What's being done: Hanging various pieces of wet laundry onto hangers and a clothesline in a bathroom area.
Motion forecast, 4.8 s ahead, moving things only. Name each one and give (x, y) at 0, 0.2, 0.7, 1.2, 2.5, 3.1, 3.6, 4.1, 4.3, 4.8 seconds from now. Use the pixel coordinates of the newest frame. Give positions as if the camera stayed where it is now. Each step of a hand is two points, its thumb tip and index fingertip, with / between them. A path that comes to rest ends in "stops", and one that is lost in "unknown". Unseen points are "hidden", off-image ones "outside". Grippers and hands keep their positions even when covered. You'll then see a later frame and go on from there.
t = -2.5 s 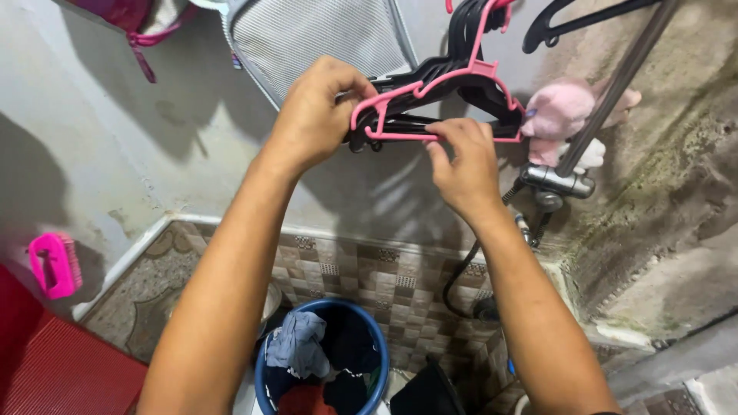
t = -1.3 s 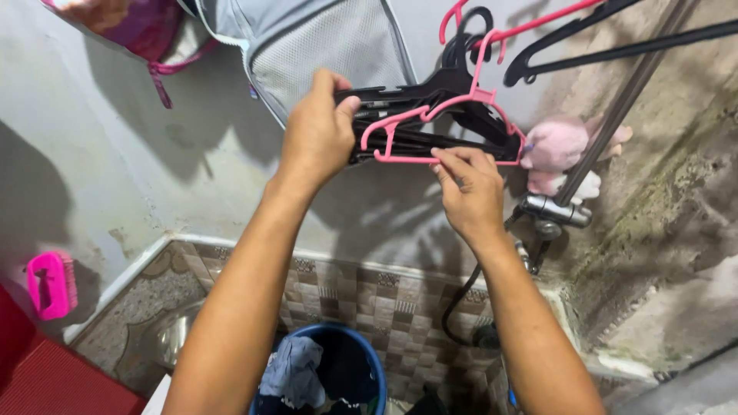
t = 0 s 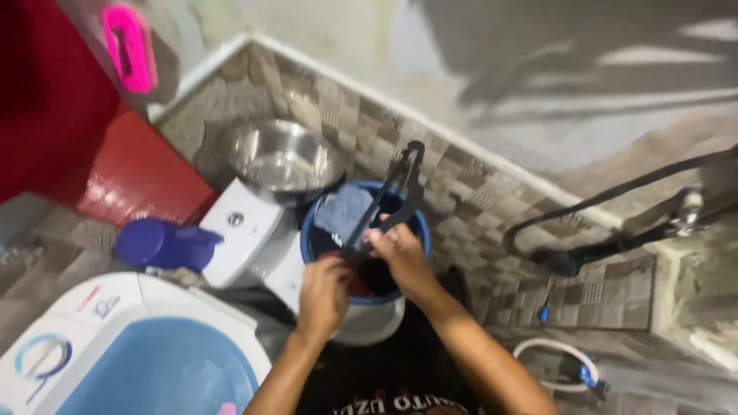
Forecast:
black plastic hanger: (398, 207) (413, 202) (436, 248) (436, 271) (390, 167) (402, 216) (398, 190) (384, 188) (406, 198) (420, 193)
light blue drawstring shorts: (344, 212) (344, 212) (344, 212) (339, 222) (352, 230) (352, 211) (365, 227) (365, 234) (356, 224) (360, 233)
left hand: (338, 274)/(338, 267) (356, 302)/(353, 285) (342, 250)/(331, 245) (333, 228)/(330, 227) (341, 261)/(324, 227) (355, 213)/(342, 192) (352, 243)/(360, 238) (364, 222)/(371, 199) (357, 206)/(350, 200) (315, 214)/(308, 200)
right hand: (378, 238)/(378, 223) (404, 241)/(404, 230) (444, 280)/(440, 272) (436, 292)/(436, 289) (380, 218)/(385, 200) (397, 233)/(394, 235) (397, 213)/(375, 215) (405, 191)/(376, 204) (404, 211)/(396, 224) (409, 192)/(408, 213)

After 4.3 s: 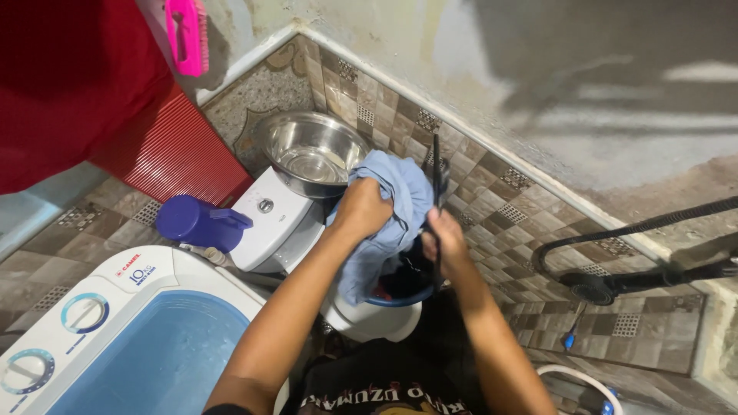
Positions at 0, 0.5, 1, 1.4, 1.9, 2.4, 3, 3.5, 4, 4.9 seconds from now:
black plastic hanger: (438, 196) (455, 191) (459, 187) (424, 214) (409, 186) (432, 196) (449, 222) (439, 228) (455, 236) (442, 219)
light blue drawstring shorts: (386, 219) (391, 227) (391, 225) (366, 255) (389, 240) (386, 246) (401, 230) (387, 220) (388, 203) (382, 247)
left hand: (389, 200)/(382, 195) (350, 204)/(344, 191) (385, 210)/(387, 189) (378, 221)/(397, 198) (349, 214)/(337, 188) (351, 181)/(354, 181) (366, 216)/(368, 180) (380, 168)/(382, 144) (336, 174)/(330, 154) (384, 178)/(384, 178)
right hand: (435, 209)/(426, 221) (444, 190)/(441, 210) (433, 201)/(435, 198) (391, 247)/(407, 225) (434, 214)/(418, 208) (426, 219)/(406, 220) (440, 187)/(410, 187) (418, 243)/(421, 222) (432, 247)/(422, 235) (433, 257)/(427, 248)

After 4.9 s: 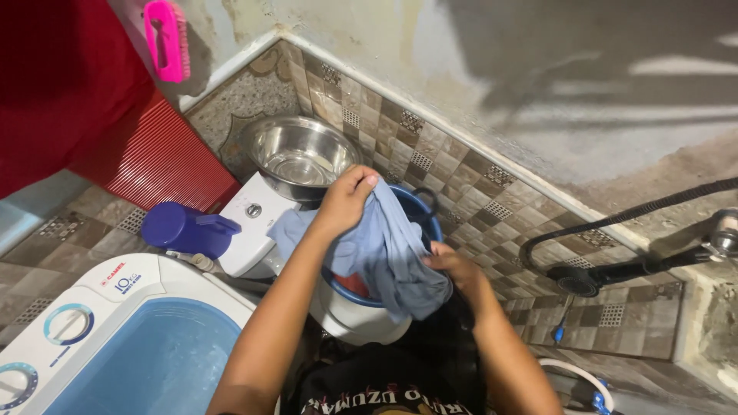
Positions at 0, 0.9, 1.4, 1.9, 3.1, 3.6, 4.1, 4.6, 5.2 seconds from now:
black plastic hanger: (434, 219) (460, 199) (433, 225) (428, 227) (428, 212) (465, 182) (455, 176) (447, 151) (370, 207)
light blue drawstring shorts: (375, 248) (396, 227) (388, 216) (375, 214) (334, 220) (348, 227) (358, 236) (347, 225) (343, 243)
left hand: (375, 178)/(376, 179) (332, 209)/(333, 195) (367, 239)/(365, 220) (398, 237)/(391, 214) (250, 167)/(255, 159) (253, 187)/(254, 172) (309, 184)/(315, 184) (357, 154)/(365, 166) (282, 156)/(285, 152)
right hand: (426, 256)/(420, 248) (458, 226)/(439, 207) (433, 213)/(428, 210) (436, 217)/(411, 196) (426, 250)/(422, 230) (452, 203)/(458, 197) (438, 204)/(448, 188) (424, 209)/(421, 182) (404, 239)/(400, 235)

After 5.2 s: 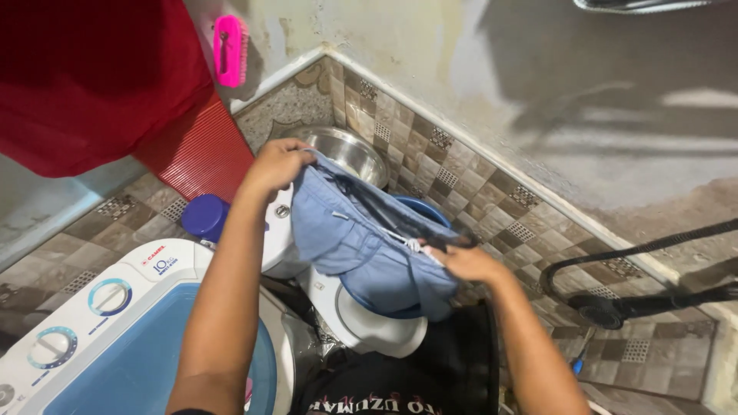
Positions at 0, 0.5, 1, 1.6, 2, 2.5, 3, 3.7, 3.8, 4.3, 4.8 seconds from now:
black plastic hanger: (392, 213) (422, 210) (428, 207) (405, 235) (395, 235) (391, 241) (419, 219) (425, 216) (423, 219) (408, 231) (381, 173)
light blue drawstring shorts: (363, 244) (405, 247) (419, 260) (414, 286) (411, 293) (415, 287) (399, 269) (401, 266) (408, 278) (399, 249) (371, 237)
left hand: (314, 156)/(318, 154) (371, 163)/(365, 139) (407, 242)/(412, 218) (404, 206)/(410, 207) (407, 188)/(413, 189) (393, 175)/(398, 177) (347, 204)/(347, 177) (373, 206)/(373, 178) (379, 235)/(384, 211) (350, 216)/(352, 207) (339, 185)/(332, 167)
right hand: (423, 247)/(419, 244) (427, 231)/(426, 240) (431, 222)/(422, 232) (410, 250)/(404, 251) (402, 248)/(397, 260) (400, 263)/(395, 257) (434, 243)/(422, 252) (443, 243)/(432, 255) (441, 244)/(431, 254) (470, 230)/(462, 223) (437, 241)/(431, 233)

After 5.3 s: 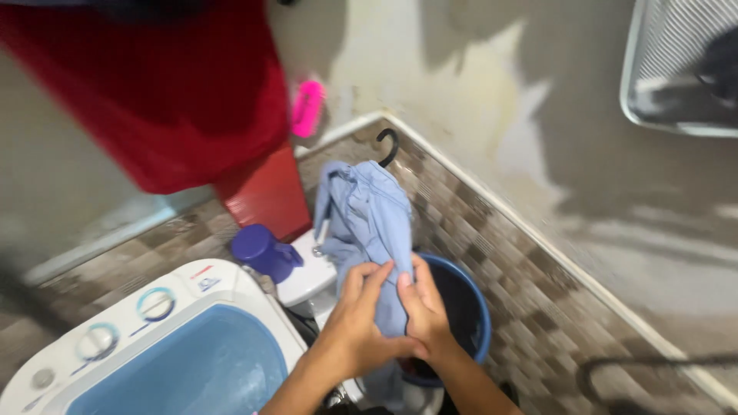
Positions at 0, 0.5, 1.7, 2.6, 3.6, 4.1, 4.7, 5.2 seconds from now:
black plastic hanger: (375, 190) (344, 286) (329, 183) (365, 161) outside outside outside hidden
light blue drawstring shorts: (371, 236) (320, 337) (329, 256) (345, 237) outside outside outside outside
left hand: (416, 344)/(389, 265) (281, 288)/(275, 278) (245, 255)/(227, 236) (274, 209)/(279, 204) outside outside outside (407, 185)/(414, 169)
right hand: (407, 275)/(394, 257) (321, 306)/(293, 276) (402, 170)/(413, 151) (430, 169)/(445, 149) outside outside outside (441, 175)/(444, 153)

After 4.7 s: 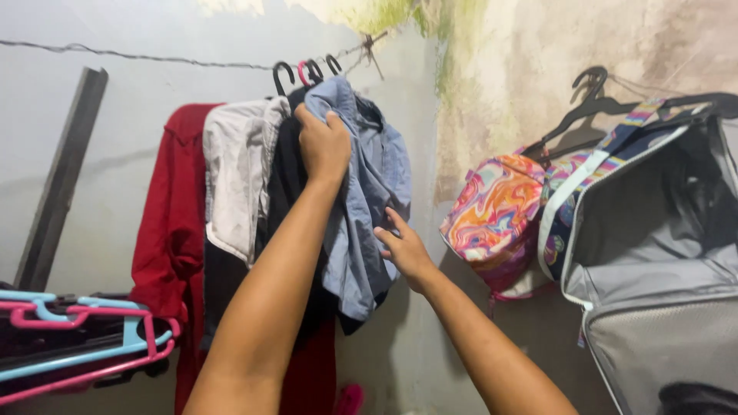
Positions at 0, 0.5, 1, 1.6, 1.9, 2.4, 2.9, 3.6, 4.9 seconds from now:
light blue drawstring shorts: (363, 196) (303, 224) hidden hidden hidden hidden hidden hidden hidden
left hand: (331, 111)/(305, 104) outside/(420, 414) outside outside outside outside outside outside (378, 406)/(378, 396)
right hand: (377, 231)/(387, 209) outside/(446, 401) outside outside outside outside outside outside outside

